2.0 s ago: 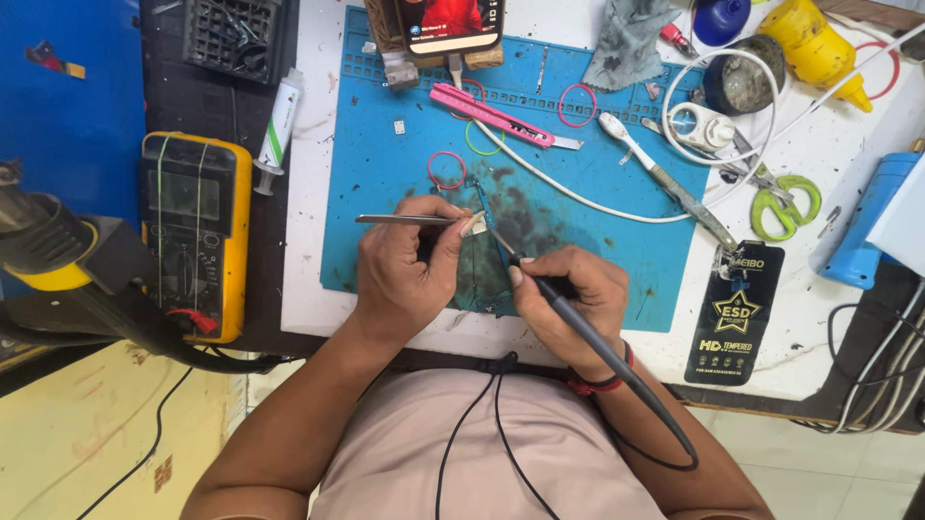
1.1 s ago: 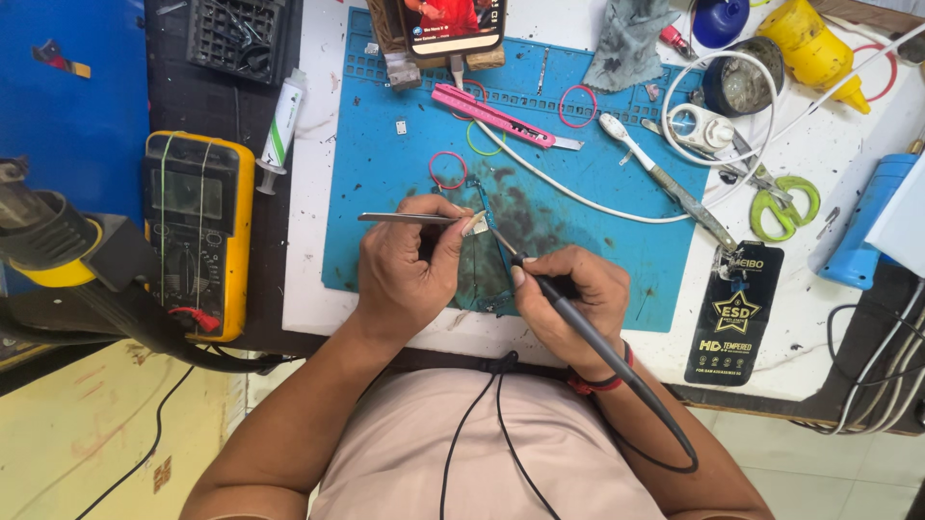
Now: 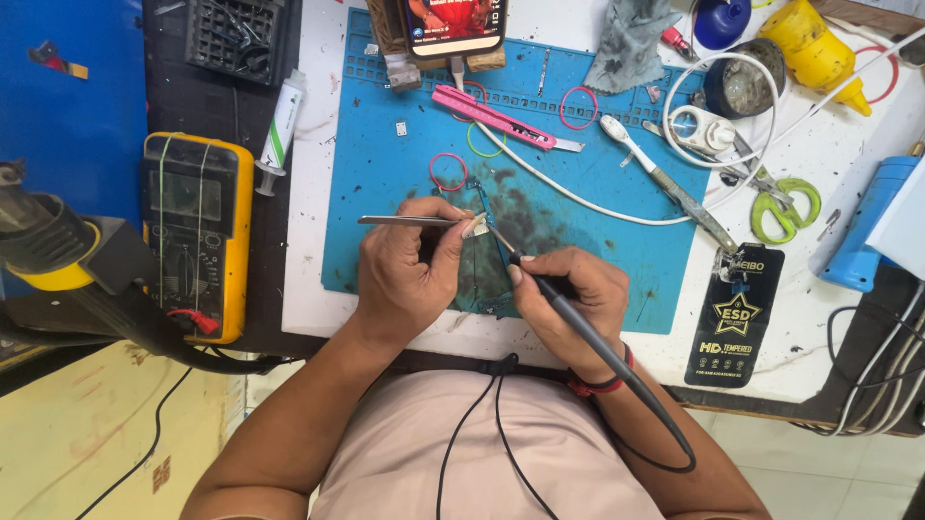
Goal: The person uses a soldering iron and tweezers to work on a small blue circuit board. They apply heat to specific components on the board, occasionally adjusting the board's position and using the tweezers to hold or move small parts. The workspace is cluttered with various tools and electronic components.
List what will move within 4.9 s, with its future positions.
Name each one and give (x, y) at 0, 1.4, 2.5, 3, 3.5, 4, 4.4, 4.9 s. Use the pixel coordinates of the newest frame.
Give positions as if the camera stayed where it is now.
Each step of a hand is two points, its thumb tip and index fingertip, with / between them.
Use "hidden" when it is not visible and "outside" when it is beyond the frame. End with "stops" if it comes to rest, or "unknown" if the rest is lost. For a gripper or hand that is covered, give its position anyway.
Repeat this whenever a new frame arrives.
black soldering iron: (562, 305) (558, 303) (533, 334) (527, 296) (496, 302) (517, 280) (565, 321) (559, 329)
metal tweezers: (412, 221) (411, 221) (409, 228) (376, 268) (328, 250) (383, 242) (399, 243) (399, 247)
small blue circuit board: (488, 235) (486, 235) (461, 274) (472, 265) (465, 260) (469, 248) (477, 243) (477, 245)
left hand: (467, 221)/(453, 213) (466, 221)/(452, 213) (457, 235)/(442, 224) (431, 262)/(413, 250) (394, 244)/(369, 231) (445, 248)/(430, 232) (451, 244)/(438, 234) (454, 246)/(441, 240)
right hand: (517, 269)/(528, 265) (513, 269)/(524, 262) (512, 298)/(508, 280) (492, 268)/(508, 227) (467, 314)/(472, 259) (501, 291)/(498, 248) (524, 281)/(528, 250) (512, 288)/(530, 290)

